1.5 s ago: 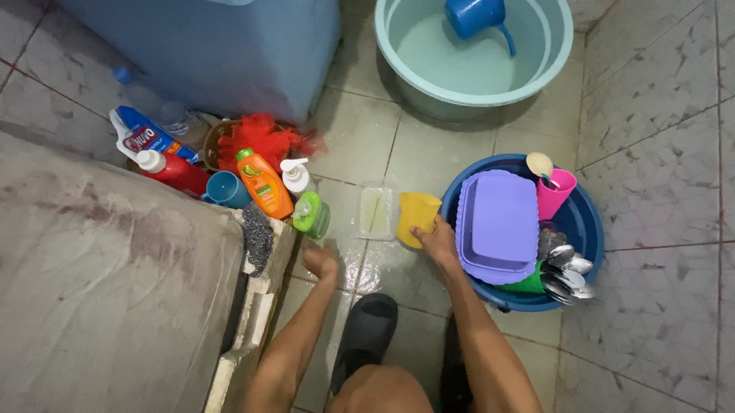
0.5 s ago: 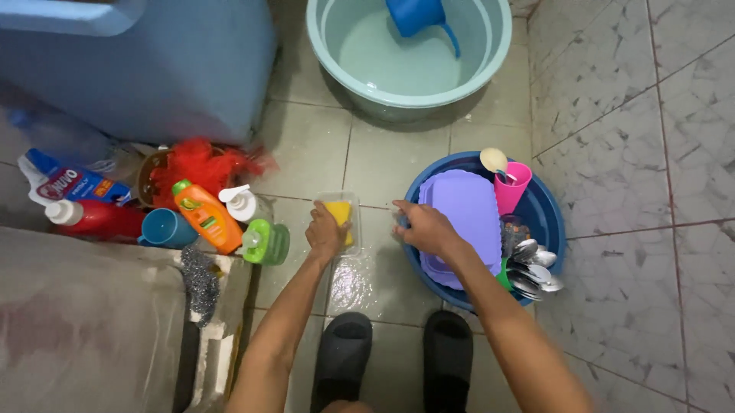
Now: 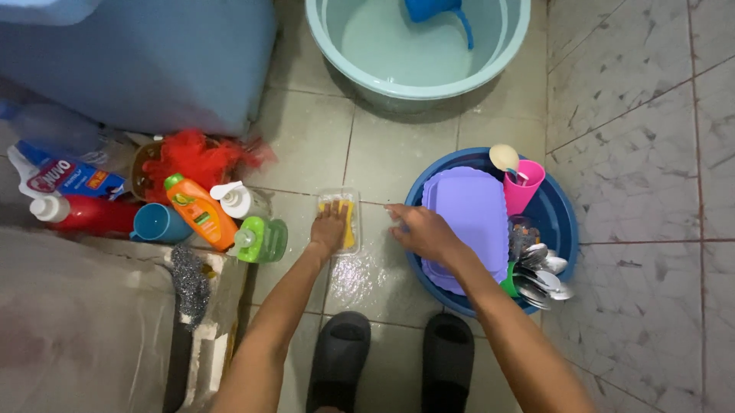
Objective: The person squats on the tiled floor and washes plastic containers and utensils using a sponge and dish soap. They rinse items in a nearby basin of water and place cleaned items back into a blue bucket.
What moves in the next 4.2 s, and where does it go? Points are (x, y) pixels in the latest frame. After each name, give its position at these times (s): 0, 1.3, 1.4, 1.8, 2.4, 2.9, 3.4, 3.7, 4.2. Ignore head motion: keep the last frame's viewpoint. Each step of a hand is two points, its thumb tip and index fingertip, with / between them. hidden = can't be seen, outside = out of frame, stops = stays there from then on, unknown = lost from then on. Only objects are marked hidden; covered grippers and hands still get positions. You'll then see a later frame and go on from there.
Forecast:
left hand: (339, 241)/(344, 206) (335, 237)/(342, 214) (336, 234)/(345, 213) (338, 223)/(341, 220) (330, 224)/(334, 210) (331, 231)/(333, 213) (341, 243)/(345, 220) (338, 232)/(344, 214) (334, 226)/(337, 226)
right hand: (394, 230)/(389, 209) (400, 216)/(393, 198) (401, 215)/(393, 198) (401, 211)/(395, 195) (405, 211)/(395, 195) (406, 210)/(397, 193) (409, 210)/(401, 195) (410, 211)/(403, 198) (417, 208)/(407, 195)

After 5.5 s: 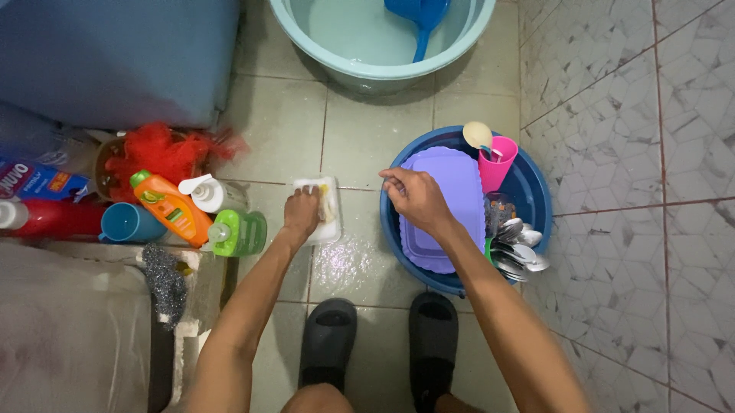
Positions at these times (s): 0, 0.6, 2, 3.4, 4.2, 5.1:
small clear soap container: (317, 210) (317, 210) (317, 210) (317, 210) (315, 208) (305, 251)
left hand: (313, 214)/(315, 193) (324, 223)/(326, 207) (315, 216)/(315, 216) (306, 212)/(306, 204) (320, 238)/(321, 232) (321, 216)/(324, 193)
right hand: (389, 184)/(381, 175) (389, 186)/(381, 178) (394, 181)/(384, 168) (393, 181)/(384, 171) (386, 186)/(378, 182) (425, 201)/(420, 185)

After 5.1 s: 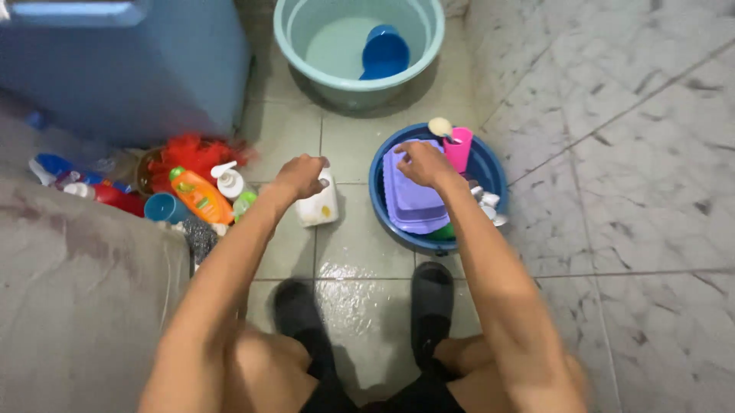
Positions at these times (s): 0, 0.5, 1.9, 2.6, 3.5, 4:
purple plastic tub: (416, 187) (416, 187) (345, 168) (275, 137) (249, 156) (253, 163)
left hand: (323, 183)/(324, 168) (354, 219)/(353, 205) (347, 190)/(350, 199) (265, 173)/(228, 149) (244, 193)/(207, 166) (247, 200)/(209, 173)
right hand: (401, 163)/(396, 154) (457, 181)/(453, 177) (370, 193)/(367, 182) (362, 185)/(359, 178) (308, 213)/(320, 190) (319, 213)/(319, 198)

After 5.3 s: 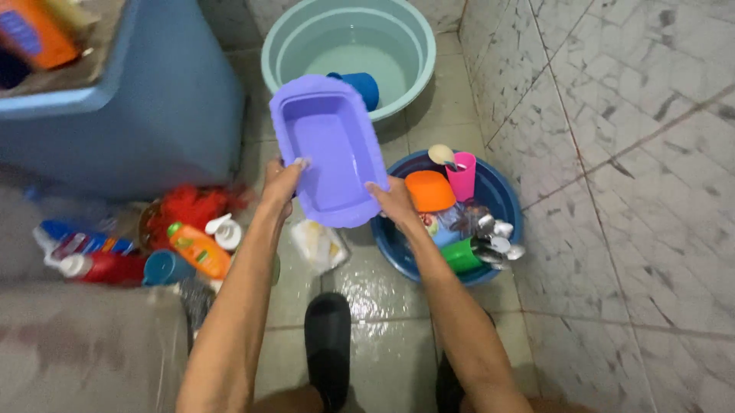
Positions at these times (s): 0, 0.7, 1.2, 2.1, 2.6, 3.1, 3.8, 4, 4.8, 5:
purple plastic tub: (330, 150) (431, 96) (453, 101) (471, 111) (512, 157) (526, 162) (553, 158) (551, 161) (506, 154) (480, 153)
blue water dipper: (357, 91) (346, 106) (347, 87) (352, 101) (382, 179) (372, 169) (415, 186) (431, 195) (380, 151) (366, 169)
left hand: (310, 156)/(293, 153) (324, 99)/(317, 92) (337, 73)/(340, 73) (325, 93)/(327, 94) (365, 171)/(367, 169) (367, 163)/(369, 162) (441, 200)/(443, 195) (458, 210)/(459, 209) (371, 153)/(367, 155) (349, 179)/(346, 179)
right hand: (368, 182)/(371, 190) (449, 130)/(447, 138) (463, 137)/(461, 145) (495, 158)/(494, 162) (547, 194)/(555, 200) (558, 203)/(559, 211) (582, 206)/(579, 223) (588, 207)/(584, 224) (543, 189)/(542, 199) (520, 191)/(514, 199)

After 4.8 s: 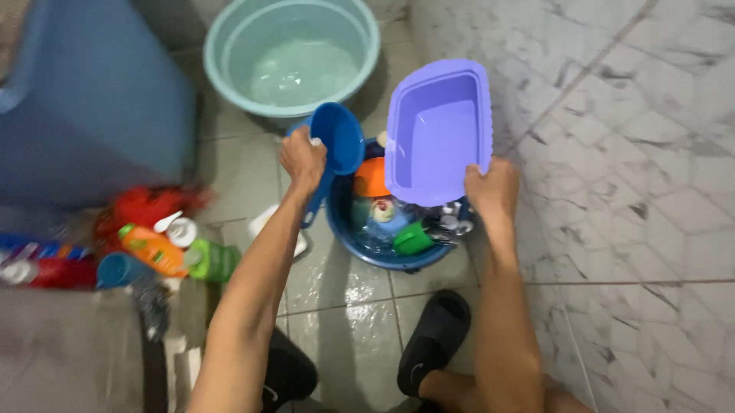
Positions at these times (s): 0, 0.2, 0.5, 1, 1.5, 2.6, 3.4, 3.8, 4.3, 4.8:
yellow sponge: (284, 237) (284, 237) (284, 237) (284, 237) (284, 237) hidden (264, 228) (275, 212) (287, 198) (314, 201)
purple plastic tub: (439, 132) (414, 132) (419, 129) (413, 137) (278, 164) (207, 168) (177, 173) (169, 183) (284, 185) (325, 205)
blue water dipper: (333, 140) (321, 159) (344, 170) (261, 46) stops
left hand: (315, 141)/(311, 143) (296, 168)/(295, 169) (321, 179)/(322, 178) (300, 123)/(303, 118) (272, 191)/(269, 185) (200, 203)/(177, 196) (173, 206)/(135, 191) (163, 208)/(131, 192) (271, 215)/(255, 190) (313, 243)/(310, 216)
right hand: (475, 163)/(476, 174) (453, 167)/(450, 176) (458, 171)/(454, 179) (446, 169)/(443, 178) (336, 179)/(329, 185) (288, 245)/(289, 240) (263, 240)/(272, 220) (273, 211)/(282, 208) (283, 218)/(297, 186) (320, 218)/(319, 201)

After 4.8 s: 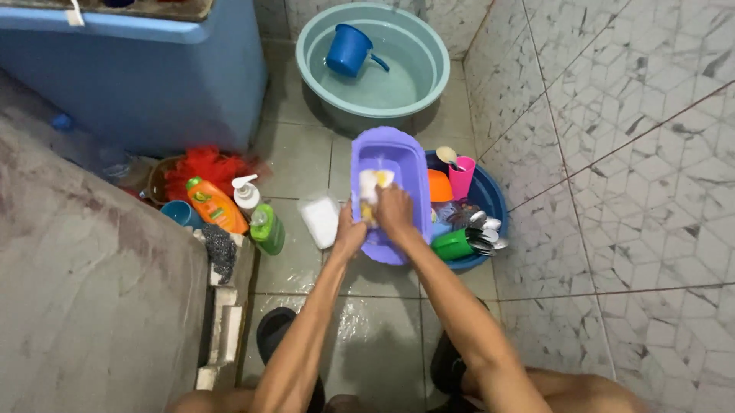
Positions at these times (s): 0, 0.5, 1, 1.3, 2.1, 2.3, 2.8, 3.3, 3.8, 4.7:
yellow sponge: (374, 190) (389, 189) (391, 187) (397, 188) (401, 193) (401, 205) (404, 202) (402, 203) (394, 216) (389, 199)
purple plastic tub: (390, 194) (407, 210) (408, 209) (402, 208) (403, 200) (400, 192) (409, 192) (406, 198) (409, 209) (405, 203)
left hand: (373, 225)/(373, 201) (386, 234)/(385, 212) (388, 237)/(376, 210) (384, 232)/(369, 206) (381, 232)/(366, 197) (379, 223)/(363, 184) (389, 229)/(376, 186) (387, 231)/(373, 187) (393, 212)/(380, 193) (388, 217)/(377, 204)
right hand: (375, 206)/(377, 191) (382, 201)/(390, 192) (394, 198)/(393, 192) (404, 198)/(405, 190) (407, 207)/(410, 195) (403, 224)/(408, 210) (406, 220)/(412, 207) (400, 216)/(415, 196) (387, 228)/(397, 210) (385, 218)/(387, 208)

